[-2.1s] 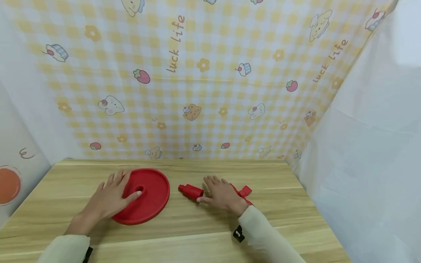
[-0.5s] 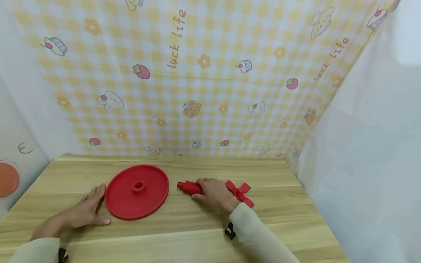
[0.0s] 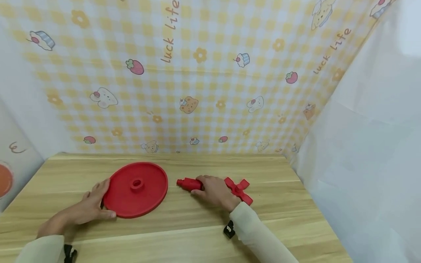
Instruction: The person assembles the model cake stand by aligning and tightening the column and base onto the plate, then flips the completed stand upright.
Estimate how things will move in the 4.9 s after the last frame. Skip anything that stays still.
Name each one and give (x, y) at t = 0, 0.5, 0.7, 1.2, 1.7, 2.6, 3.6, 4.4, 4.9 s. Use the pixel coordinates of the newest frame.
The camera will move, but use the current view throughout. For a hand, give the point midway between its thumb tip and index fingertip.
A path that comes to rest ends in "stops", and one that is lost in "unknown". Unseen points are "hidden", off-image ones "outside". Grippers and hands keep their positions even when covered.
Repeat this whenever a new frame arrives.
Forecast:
red round plate: (136, 190) (144, 189) (145, 190) (154, 190) (167, 189) (172, 189) hidden (171, 190) (171, 189)
red cylindrical column: (190, 184) (190, 180) (190, 178) (187, 174) (180, 178) (172, 177) stops
left hand: (109, 195) (118, 196) (120, 193) (129, 192) (145, 189) (150, 190) unknown
right hand: (191, 188) (189, 184) (190, 181) (185, 178) (180, 176) (167, 177) (167, 174) stops

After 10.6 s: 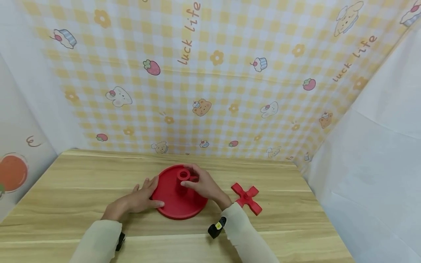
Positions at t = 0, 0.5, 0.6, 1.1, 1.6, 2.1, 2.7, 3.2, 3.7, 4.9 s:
red cross-shaped base: (245, 198) (245, 198) (245, 198) (245, 198) (245, 198) (245, 198) (245, 198) (245, 198) (245, 197) (226, 168)
right hand: (179, 175) (175, 177) (174, 176) (173, 183) (173, 182) (175, 181) (230, 186) (250, 208) (254, 212) (227, 161)

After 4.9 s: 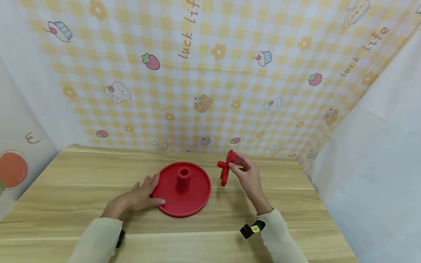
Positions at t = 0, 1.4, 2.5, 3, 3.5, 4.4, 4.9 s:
red cross-shaped base: (227, 167) (190, 156) (180, 165) (181, 163) (181, 170) stops
right hand: (229, 159) (182, 161) (166, 168) (167, 164) (180, 160) (191, 165) (194, 171)

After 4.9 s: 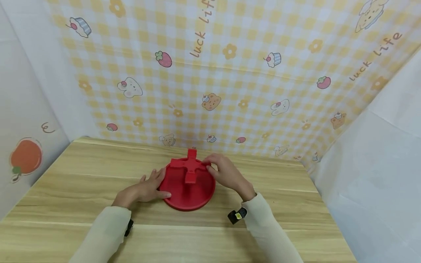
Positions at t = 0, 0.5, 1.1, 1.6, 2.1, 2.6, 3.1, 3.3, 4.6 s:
right hand: (201, 167) (201, 172) (200, 156) (201, 160) (205, 165) (204, 172) (202, 174) (201, 176) (193, 181)

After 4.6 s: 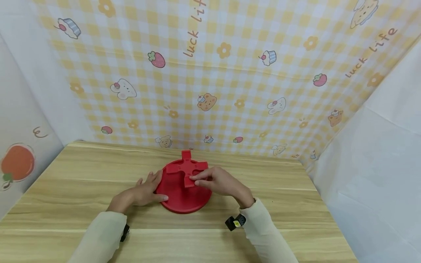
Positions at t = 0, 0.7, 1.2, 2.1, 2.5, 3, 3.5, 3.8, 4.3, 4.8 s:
right hand: (190, 183) (194, 172) (196, 176) (190, 180) (187, 181) (190, 172) (188, 170) (188, 170) (189, 168) (192, 169)

